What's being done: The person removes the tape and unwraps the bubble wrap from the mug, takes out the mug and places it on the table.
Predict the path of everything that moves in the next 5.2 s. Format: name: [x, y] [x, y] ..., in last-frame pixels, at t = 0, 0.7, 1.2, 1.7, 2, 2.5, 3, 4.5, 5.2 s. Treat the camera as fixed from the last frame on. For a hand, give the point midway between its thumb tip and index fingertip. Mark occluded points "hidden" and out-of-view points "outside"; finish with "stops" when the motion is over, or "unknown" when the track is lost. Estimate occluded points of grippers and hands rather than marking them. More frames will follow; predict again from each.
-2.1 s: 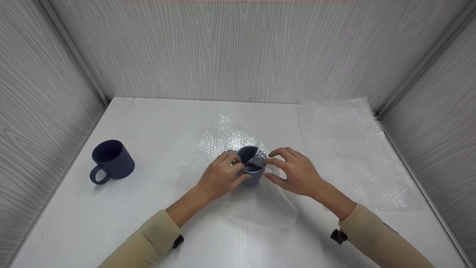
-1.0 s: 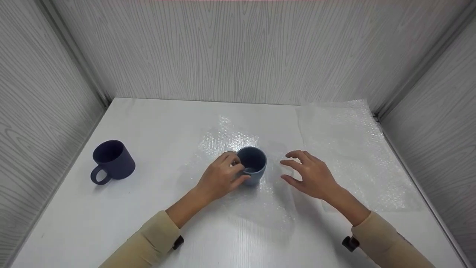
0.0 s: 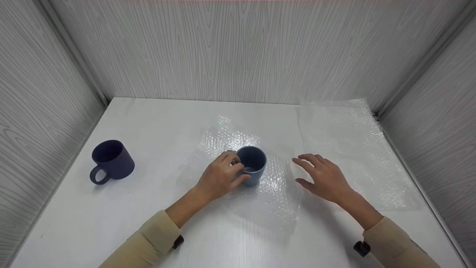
left hand: [242, 170] [242, 170] [242, 170] [242, 170] [243, 170] [242, 169] [245, 163] [257, 161] [259, 163]
right hand: [292, 166] [298, 168] [303, 172] [300, 175] [300, 175] [298, 177] [293, 183] [288, 190] [288, 190]

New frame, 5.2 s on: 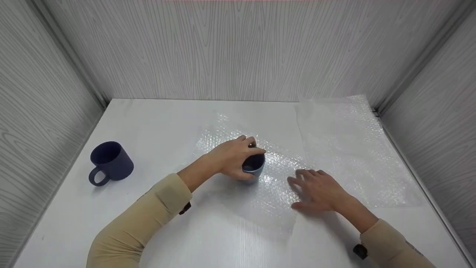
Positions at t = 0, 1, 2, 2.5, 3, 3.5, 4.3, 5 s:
light blue mug: [253, 165] [238, 158] [178, 154] [162, 153] [155, 156] [155, 158] [155, 159] [147, 160]
clear bubble wrap sheet: [244, 184] [244, 179] [244, 176] stops
left hand: [257, 161] [240, 154] [177, 141] [158, 140] [150, 140] [151, 142] [153, 143] [183, 151]

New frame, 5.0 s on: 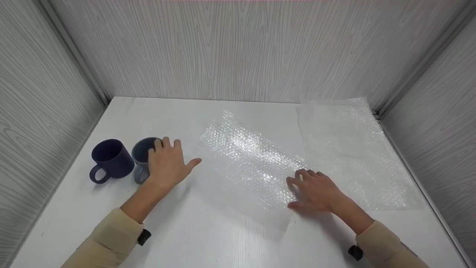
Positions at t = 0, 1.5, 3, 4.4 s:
clear bubble wrap sheet: [245, 173] [247, 166] [255, 161] [260, 158]
left hand: [185, 150] [224, 189] [218, 169] [228, 184]

